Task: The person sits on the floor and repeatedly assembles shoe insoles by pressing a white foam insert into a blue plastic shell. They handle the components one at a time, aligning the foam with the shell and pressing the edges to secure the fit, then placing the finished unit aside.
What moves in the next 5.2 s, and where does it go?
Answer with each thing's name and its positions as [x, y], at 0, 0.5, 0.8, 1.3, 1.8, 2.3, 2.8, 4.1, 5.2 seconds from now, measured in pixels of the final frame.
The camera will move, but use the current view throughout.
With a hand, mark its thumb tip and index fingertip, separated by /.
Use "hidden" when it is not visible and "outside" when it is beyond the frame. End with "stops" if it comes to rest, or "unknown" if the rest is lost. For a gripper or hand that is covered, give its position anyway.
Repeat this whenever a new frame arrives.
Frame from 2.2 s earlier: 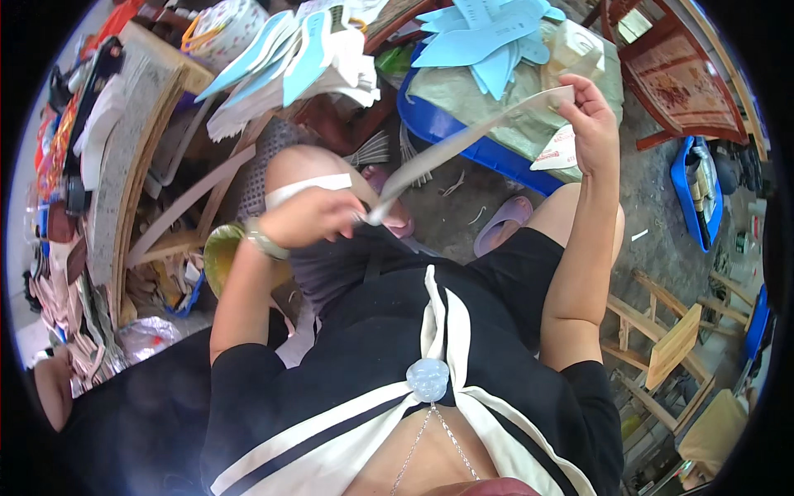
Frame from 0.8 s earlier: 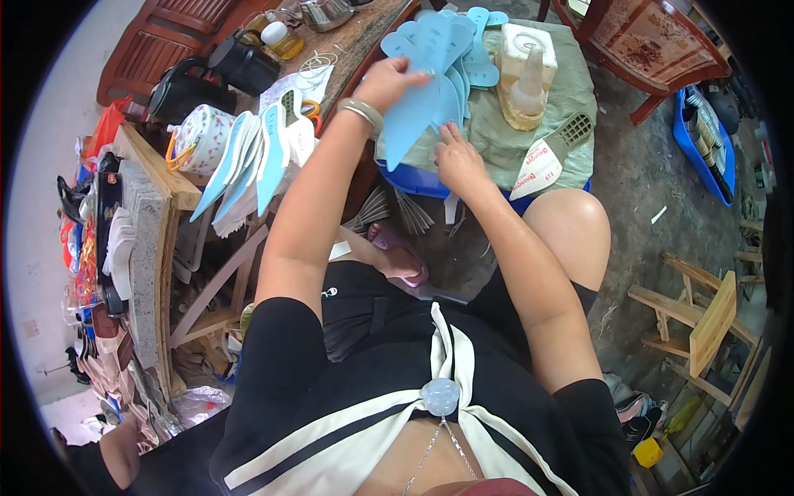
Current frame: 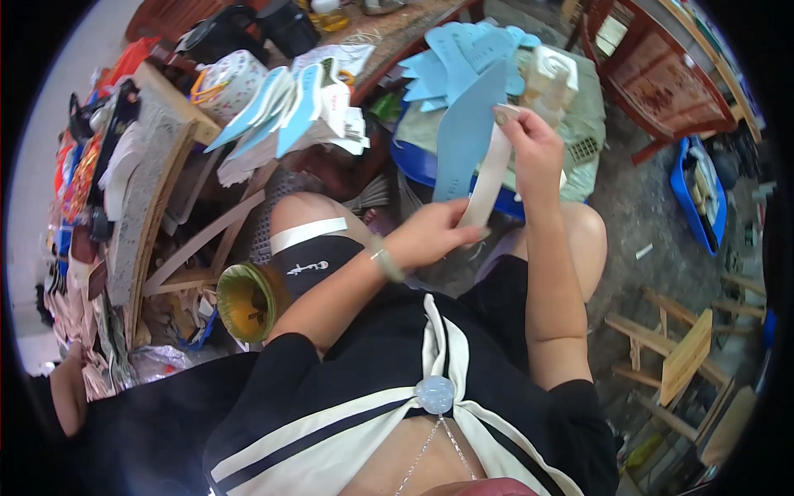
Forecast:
blue pointed insole: [468, 130] [430, 129] [410, 133] [428, 137] [433, 141] [448, 144] [355, 138] [361, 140] [431, 160]
white edging strip: [489, 176] [493, 202] [503, 156] [467, 158] [469, 170] [463, 186] [413, 138] [407, 150] [437, 190]
left hand: [476, 228]/[478, 206] [437, 129]/[446, 118] [396, 118]/[413, 116] [411, 131]/[421, 118] [412, 140]/[422, 126] [432, 162]/[428, 130] [340, 136]/[380, 95] [358, 138]/[406, 139] [391, 171]/[437, 157]
right hand: [502, 116]/[496, 109] [545, 123]/[525, 108] [507, 135]/[499, 120] [472, 127]/[465, 122] [473, 141]/[466, 136] [465, 156]/[463, 147] [433, 147]/[428, 131] [417, 175]/[408, 166] [438, 137]/[430, 164]

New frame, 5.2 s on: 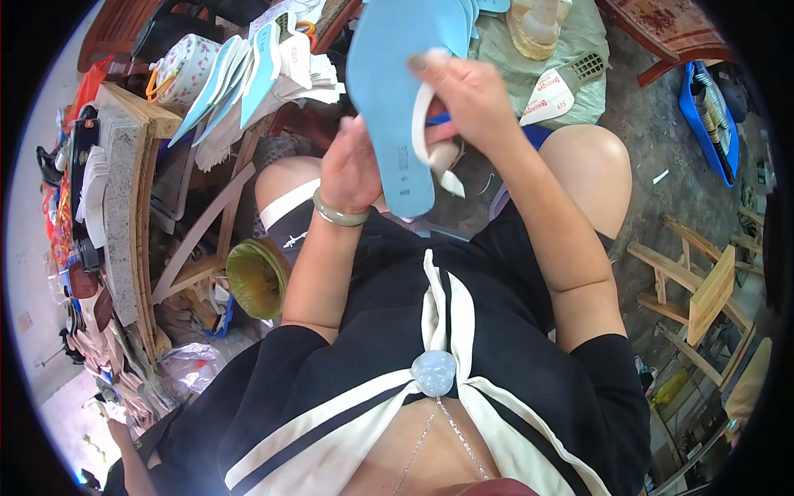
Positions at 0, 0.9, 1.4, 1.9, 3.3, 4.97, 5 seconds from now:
blue pointed insole: [397, 87] [229, 100] [199, 134] [275, 146] [403, 124] [374, 121] [375, 122]
white edging strip: [422, 124] [354, 118] [297, 133] [405, 127] [352, 43] [298, 68] [299, 70]
left hand: [358, 111]/[415, 86] [255, 101]/[276, 49] [214, 165]/[255, 90] [400, 152]/[400, 93] [348, 66]/[387, 42] [408, 109]/[411, 92] [420, 112]/[424, 98]
right hand: [409, 62]/[408, 96] [412, 128]/[395, 116] [387, 160]/[375, 135] [424, 132]/[429, 119] [428, 84]/[418, 67] [413, 112]/[407, 105] [415, 109]/[408, 102]

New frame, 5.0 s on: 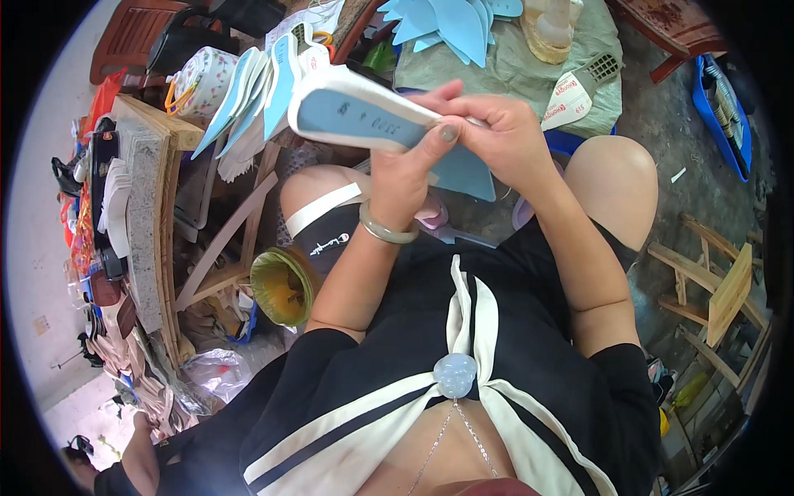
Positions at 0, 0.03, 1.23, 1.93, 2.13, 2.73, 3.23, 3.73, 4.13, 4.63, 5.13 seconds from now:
blue pointed insole: [403, 131] [405, 133] [386, 127] [380, 145] [384, 189] [438, 188] [435, 190] [419, 173] [433, 156] [462, 146] [483, 167]
white edging strip: [325, 79] [327, 80] [305, 106] [396, 85] [426, 164] [473, 153] [468, 158] [433, 183] [452, 164] [463, 87] [489, 73]
left hand: [438, 121]/[439, 103] [449, 123]/[451, 109] [385, 83]/[403, 85] [360, 61]/[404, 78] [437, 138]/[437, 163] [463, 123]/[473, 149] [453, 154]/[480, 160] [431, 184]/[420, 157] [437, 162]/[426, 141] [489, 167]/[445, 112] [473, 86]/[467, 83]
right hand: [441, 122]/[434, 115] [443, 119]/[435, 112] [438, 124]/[433, 126] [416, 166]/[412, 183] [468, 74]/[439, 75] [470, 101]/[462, 83] [456, 137]/[459, 74] [439, 170]/[431, 134] [472, 109]/[450, 96] [478, 105]/[472, 71] [487, 94]/[479, 70]

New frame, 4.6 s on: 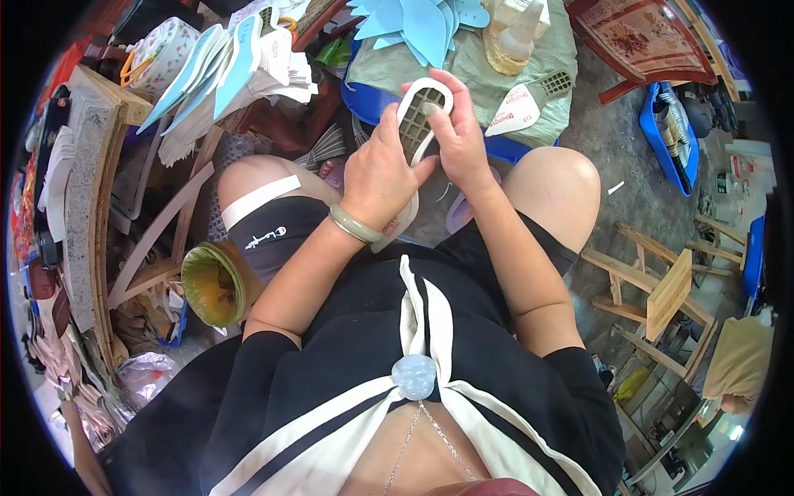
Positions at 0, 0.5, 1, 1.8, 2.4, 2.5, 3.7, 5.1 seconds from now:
blue pointed insole: [416, 139] [439, 160] [461, 133] [243, 53] [238, 68] [234, 80] [228, 67] [228, 67]
white edging strip: [422, 84] [450, 74] [484, 128] [256, 40] hidden hidden hidden hidden
white edging strip: [259, 198] [259, 198] [259, 198] [259, 198] [259, 198] [259, 198] [433, 220] [400, 142]
left hand: [437, 164]/[399, 108] [432, 84]/[425, 82] [417, 168]/[446, 170] [250, 100]/[235, 78] [231, 120]/[217, 85] [223, 121]/[206, 90] [411, 162]/[411, 124] [397, 149]/[400, 135]
right hand: [434, 102]/[433, 70] [445, 93]/[441, 70] [536, 74]/[506, 39] [289, 52]/[306, 49] [229, 45]/[234, 33] [223, 62]/[227, 49] [433, 127]/[424, 123] [407, 146]/[410, 141]

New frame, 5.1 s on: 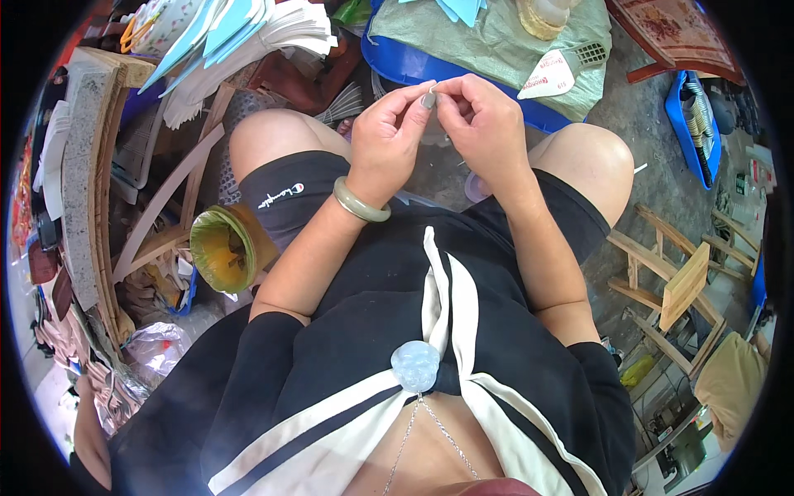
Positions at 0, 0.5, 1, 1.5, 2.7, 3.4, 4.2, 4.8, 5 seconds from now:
white edging strip: [432, 94] [434, 93] [441, 124] [439, 91] [366, 84] [504, 103] [568, 135] [624, 108] [592, 105]
blue pointed insole: [558, 71] [558, 71] [558, 71] [558, 71] [558, 71] [558, 71] [558, 71] [600, 81] [608, 87]
left hand: [428, 101]/[432, 88] [426, 88]/[439, 91] [422, 80]/[437, 72] [432, 91]/[441, 74] [342, 65]/[352, 66] [412, 135]/[421, 142] [514, 130]/[510, 120] [574, 103]/[574, 103] [576, 120]/[578, 117]
right hand: [440, 99]/[442, 94] [446, 97]/[444, 95] [441, 99]/[438, 90] [442, 95]/[431, 93] [534, 121]/[508, 104] [563, 64]/[545, 42] [637, 107]/[622, 90] [617, 120]/[611, 106] [596, 122]/[593, 108]

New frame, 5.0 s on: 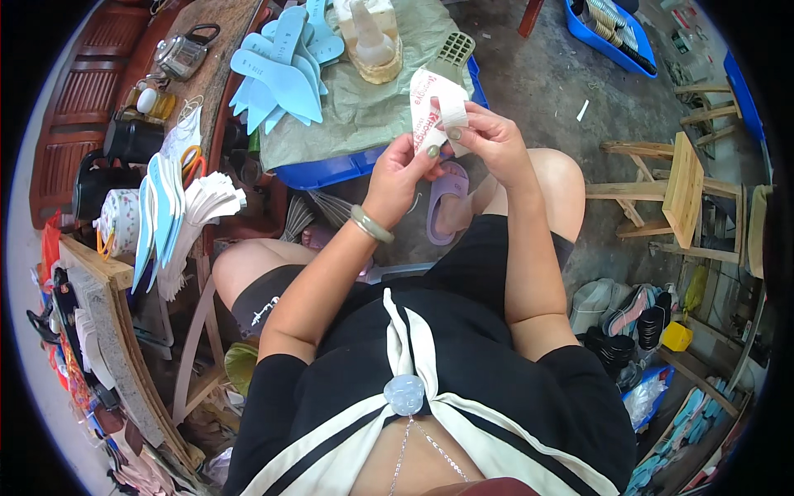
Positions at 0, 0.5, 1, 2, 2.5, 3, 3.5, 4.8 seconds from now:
white edging strip: [453, 114] [399, 155] [401, 208] [508, 29] [344, 174] [302, 180] [310, 227] [258, 181]
blue pointed insole: [439, 94] [371, 176] [279, 188] [247, 202] [278, 196] [267, 195] [285, 195] [243, 195]
left hand: [432, 148]/[437, 141] [355, 175]/[345, 133] [238, 168]/[246, 157] [199, 185]/[210, 171] [224, 179]/[241, 163] [226, 186]/[242, 171] [262, 185]/[262, 168] [238, 207]/[259, 182]
right hand: [455, 133]/[445, 122] [400, 137]/[376, 141] [407, 95]/[397, 77] outside [328, 141]/[317, 125] [291, 161]/[286, 157] [291, 186]/[292, 179] [276, 210]/[274, 203]

